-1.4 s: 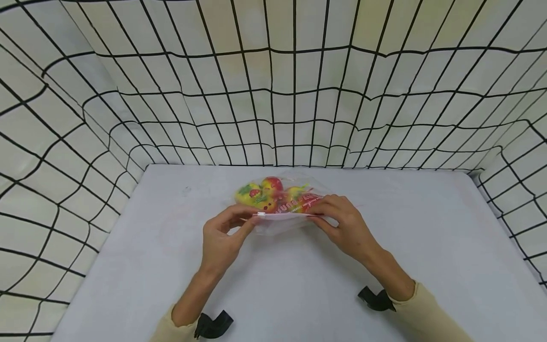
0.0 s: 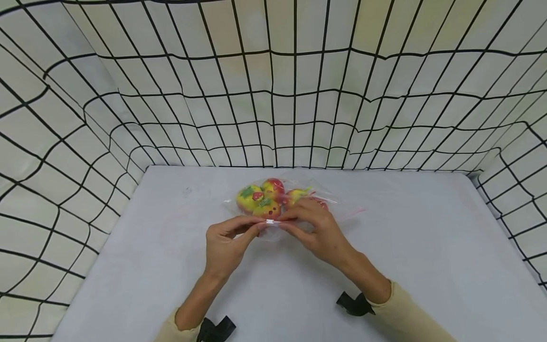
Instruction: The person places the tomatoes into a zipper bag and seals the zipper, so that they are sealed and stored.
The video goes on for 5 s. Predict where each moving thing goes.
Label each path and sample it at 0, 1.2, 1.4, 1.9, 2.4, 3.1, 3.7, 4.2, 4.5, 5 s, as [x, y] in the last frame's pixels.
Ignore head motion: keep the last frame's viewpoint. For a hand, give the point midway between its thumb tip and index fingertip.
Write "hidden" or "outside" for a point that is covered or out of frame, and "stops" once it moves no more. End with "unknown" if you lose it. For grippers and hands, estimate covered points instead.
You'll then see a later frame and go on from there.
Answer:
left hand: [254, 224] [256, 228] [255, 226] [260, 226] [261, 228] [259, 226] [259, 226] [270, 231] [267, 230] [263, 229]
right hand: [270, 225] [266, 228] [270, 227] [271, 231] [271, 231] [278, 228] [284, 228] [283, 230] [284, 229] [288, 228]

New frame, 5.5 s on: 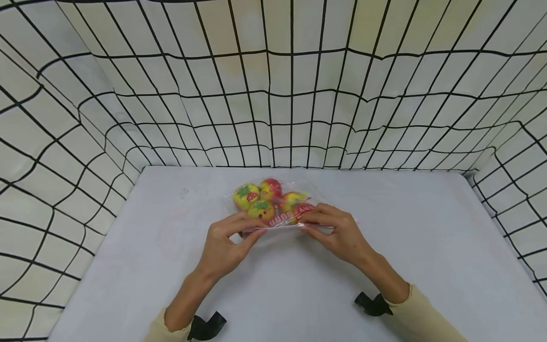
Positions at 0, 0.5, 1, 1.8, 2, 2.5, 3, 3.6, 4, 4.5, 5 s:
left hand: [256, 230] [255, 230] [253, 229] [251, 229] [250, 229] [248, 229] [246, 230] [244, 230] [243, 230] [242, 231] [247, 235]
right hand: [291, 227] [298, 226] [303, 223] [310, 222] [312, 221] [315, 221] [319, 219] [325, 219] [330, 217] [335, 214] [338, 212]

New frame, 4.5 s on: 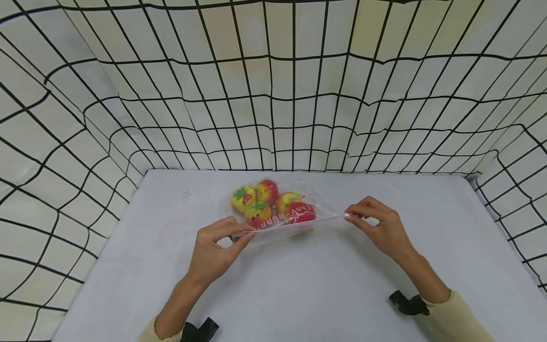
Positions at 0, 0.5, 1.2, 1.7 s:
clear zipper bag of tomatoes: [280, 207] [280, 207] [283, 210] [289, 215]
left hand: [244, 234] [249, 238] [268, 246] [299, 257]
right hand: [337, 217] [340, 215] [341, 205] [340, 196]

